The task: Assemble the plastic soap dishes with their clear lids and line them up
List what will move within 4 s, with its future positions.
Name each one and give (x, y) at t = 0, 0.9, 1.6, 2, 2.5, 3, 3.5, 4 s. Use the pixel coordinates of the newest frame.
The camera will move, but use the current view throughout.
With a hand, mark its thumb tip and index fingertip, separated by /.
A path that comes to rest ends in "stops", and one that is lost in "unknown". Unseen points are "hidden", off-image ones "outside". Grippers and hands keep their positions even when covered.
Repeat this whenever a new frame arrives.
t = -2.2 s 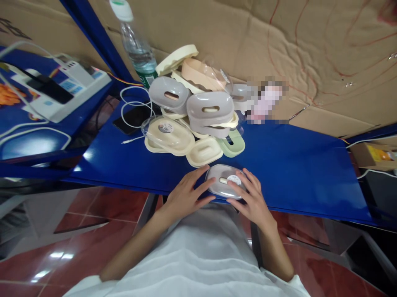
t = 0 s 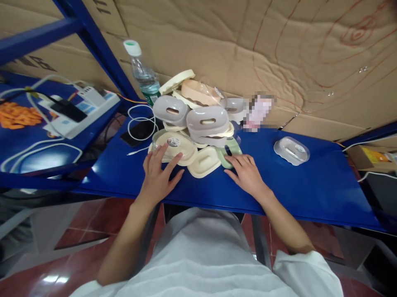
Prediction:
green slotted soap dish: (230, 153) (242, 173) (213, 183) (214, 185) (213, 186) (212, 184) (245, 177) (280, 163)
cream soap dish base: (204, 162) (211, 184) hidden hidden hidden hidden hidden hidden
clear lid with sticker: hidden (234, 160) (234, 160) (228, 161) (239, 169) (213, 182) (246, 176) (282, 161)
gray slotted soap dish: (207, 120) (207, 120) (207, 120) (207, 120) (207, 120) (207, 120) (207, 120) (239, 138)
left hand: (180, 168)/(182, 153) (201, 197)/(203, 188) (204, 199)/(208, 188) (203, 198)/(209, 189) (203, 198)/(208, 187) (204, 200)/(207, 179) (203, 195)/(207, 180) (174, 173)/(182, 159)
right hand: (226, 169)/(224, 157) (247, 189)/(243, 179) (221, 199)/(214, 192) (236, 186)/(230, 173) (245, 183)/(245, 169) (220, 200)/(214, 188) (250, 192)/(250, 178) (242, 153)/(241, 141)

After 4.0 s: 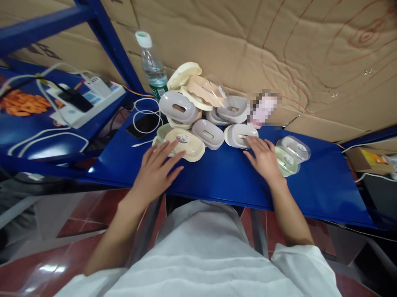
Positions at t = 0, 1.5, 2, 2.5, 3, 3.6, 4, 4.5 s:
gray slotted soap dish: (243, 135) (201, 175) (201, 175) (203, 182) (222, 176) (223, 175) (219, 176) (211, 175)
cream soap dish base: (185, 144) (194, 152) (223, 162) (241, 174) hidden hidden hidden hidden
clear lid with sticker: (178, 139) (188, 139) (190, 146) (187, 150) (187, 150) (187, 150) (186, 151) (207, 165)
left hand: (180, 166)/(188, 153) (182, 150)/(181, 141) (179, 155)/(180, 146) (196, 200)/(199, 184) (207, 192)/(214, 184) (200, 181)/(213, 174) (178, 161)/(183, 149) (198, 177)/(198, 164)
right hand: (245, 150)/(244, 138) (207, 171)/(201, 158) (232, 180)/(230, 174) (246, 193)/(242, 185) (234, 194)/(244, 174) (231, 192)/(227, 179) (228, 190)/(223, 178) (223, 187)/(230, 165)

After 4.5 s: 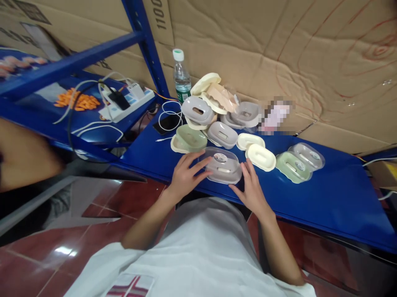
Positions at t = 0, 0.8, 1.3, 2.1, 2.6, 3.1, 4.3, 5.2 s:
gray slotted soap dish: (223, 169) (224, 169) (225, 168) (244, 184) (325, 203) (327, 193) stops
clear lid with sticker: (220, 160) (226, 167) (226, 166) (245, 182) (328, 202) (330, 192) stops
green slotted soap dish: (191, 138) (191, 138) (191, 138) (191, 138) (192, 138) (192, 139) (224, 159) (240, 163)
cream soap dish base: (181, 146) (181, 146) (181, 146) (181, 146) (181, 146) hidden (194, 153) (214, 169)
left hand: (210, 171)/(211, 159) (214, 178)/(215, 159) (215, 179)/(213, 166) (214, 178)/(218, 168) (190, 158)/(192, 145) (189, 157)/(192, 149) (197, 165)/(200, 155) (202, 178)/(207, 167)
right hand: (232, 184)/(241, 163) (233, 182)/(235, 164) (233, 183)/(231, 166) (249, 201)/(252, 185) (316, 213)/(338, 207) (282, 139)/(284, 128) (229, 178)/(225, 169) (247, 179)/(245, 172)

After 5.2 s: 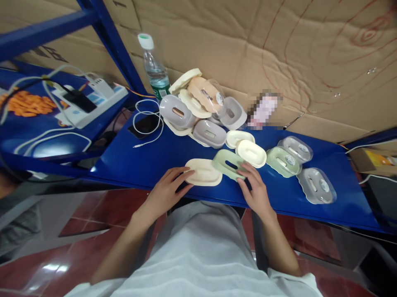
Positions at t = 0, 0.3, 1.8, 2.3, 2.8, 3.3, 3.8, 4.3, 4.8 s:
green slotted soap dish: (230, 164) (210, 168) (203, 170) (199, 174) (200, 175) (206, 172) (207, 174) (208, 176) (208, 179)
clear lid with sticker: (213, 93) (213, 93) (213, 93) (213, 93) (213, 97) (213, 99) (209, 173) (209, 174) (210, 177)
gray slotted soap dish: (210, 134) (210, 134) (213, 150) (209, 148) stops
left hand: (191, 183)/(195, 171) (194, 182)/(200, 169) (196, 183)/(190, 159) (190, 189)/(191, 180) (191, 188)/(191, 181) (197, 184)/(199, 176) (199, 189)/(193, 157) (199, 189)/(199, 163) (199, 192)/(202, 168)
right hand: (239, 180)/(237, 172) (221, 185)/(212, 178) (225, 167)/(219, 160) (226, 139)/(224, 126) (209, 112)/(221, 89) (206, 113)/(220, 83) (211, 192)/(209, 172) (211, 193)/(207, 173) (215, 195)/(210, 175)

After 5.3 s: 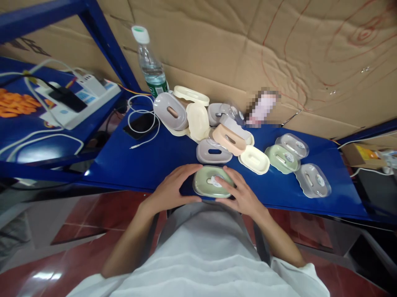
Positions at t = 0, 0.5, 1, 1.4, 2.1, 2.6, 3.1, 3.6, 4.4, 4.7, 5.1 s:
green slotted soap dish: (213, 182) (347, 173) (324, 164) stops
clear lid with sticker: (214, 181) (353, 173) (328, 163) stops
gray slotted soap dish: (214, 152) (214, 152) (214, 152) (219, 151) (204, 169) (203, 172) (174, 160) (174, 157) stops
peach slotted soap dish: (229, 140) (229, 140) (229, 140) (229, 140) (237, 148) (232, 158) (227, 186) (212, 179) (244, 183) (249, 184) (230, 191)
cream soap dish base: (254, 159) (254, 159) (254, 159) (254, 159) (254, 159) (254, 159) (254, 159) (254, 163) (247, 196) hidden hidden
left hand: (201, 198)/(201, 168) (200, 188)/(203, 172) (200, 174)/(207, 161) (209, 172)/(214, 162) (196, 183)/(200, 180) (197, 185)/(197, 169) (171, 174)/(171, 170) (202, 193)/(207, 185) (234, 195)/(235, 190) (243, 202)/(245, 195) (217, 205)/(226, 202)
right hand: (218, 201)/(215, 180) (334, 173)/(361, 174) (324, 165)/(335, 161) (324, 172)/(320, 164) (238, 163)/(237, 149) (235, 174)/(233, 164) (228, 202)/(223, 196) (254, 178)/(253, 170) (256, 205)/(253, 201) (257, 200)/(262, 182) (252, 192)/(249, 176)

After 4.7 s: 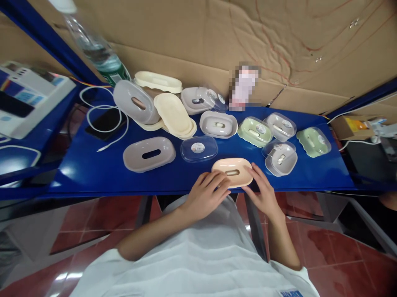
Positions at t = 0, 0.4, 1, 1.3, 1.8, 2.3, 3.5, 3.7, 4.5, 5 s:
gray slotted soap dish: (150, 154) (150, 154) (150, 154) (150, 154) (150, 154) (150, 154) (150, 154) (154, 155) (189, 164) (173, 160)
peach slotted soap dish: (233, 172) (213, 181) (194, 177) (203, 173) (203, 174) (203, 173) (325, 169) (313, 173) (311, 169) (311, 169)
clear lid with sticker: (199, 148) (199, 148) (225, 157) (200, 172) (201, 172) (200, 172) (336, 170) (317, 173) (314, 167) (314, 167)
gray slotted soap dish: (218, 125) (218, 125) (218, 125) (218, 125) (218, 125) (218, 125) (218, 125) (218, 125) (214, 134) (223, 153)
left hand: (228, 191)/(230, 184) (202, 197)/(211, 193) (184, 191)/(182, 177) (198, 189)/(190, 163) (197, 190)/(194, 166) (198, 189)/(194, 166) (142, 173)/(134, 156) (148, 174)/(148, 163) (180, 181)/(183, 175) (163, 177)/(167, 171)
right hand: (245, 186)/(248, 168) (238, 180)/(233, 164) (230, 171)/(231, 154) (209, 189)/(205, 174) (212, 189)/(208, 176) (213, 187)/(201, 175) (307, 182)/(349, 172) (303, 177)/(324, 168) (220, 155)/(216, 147) (247, 143)/(243, 138)

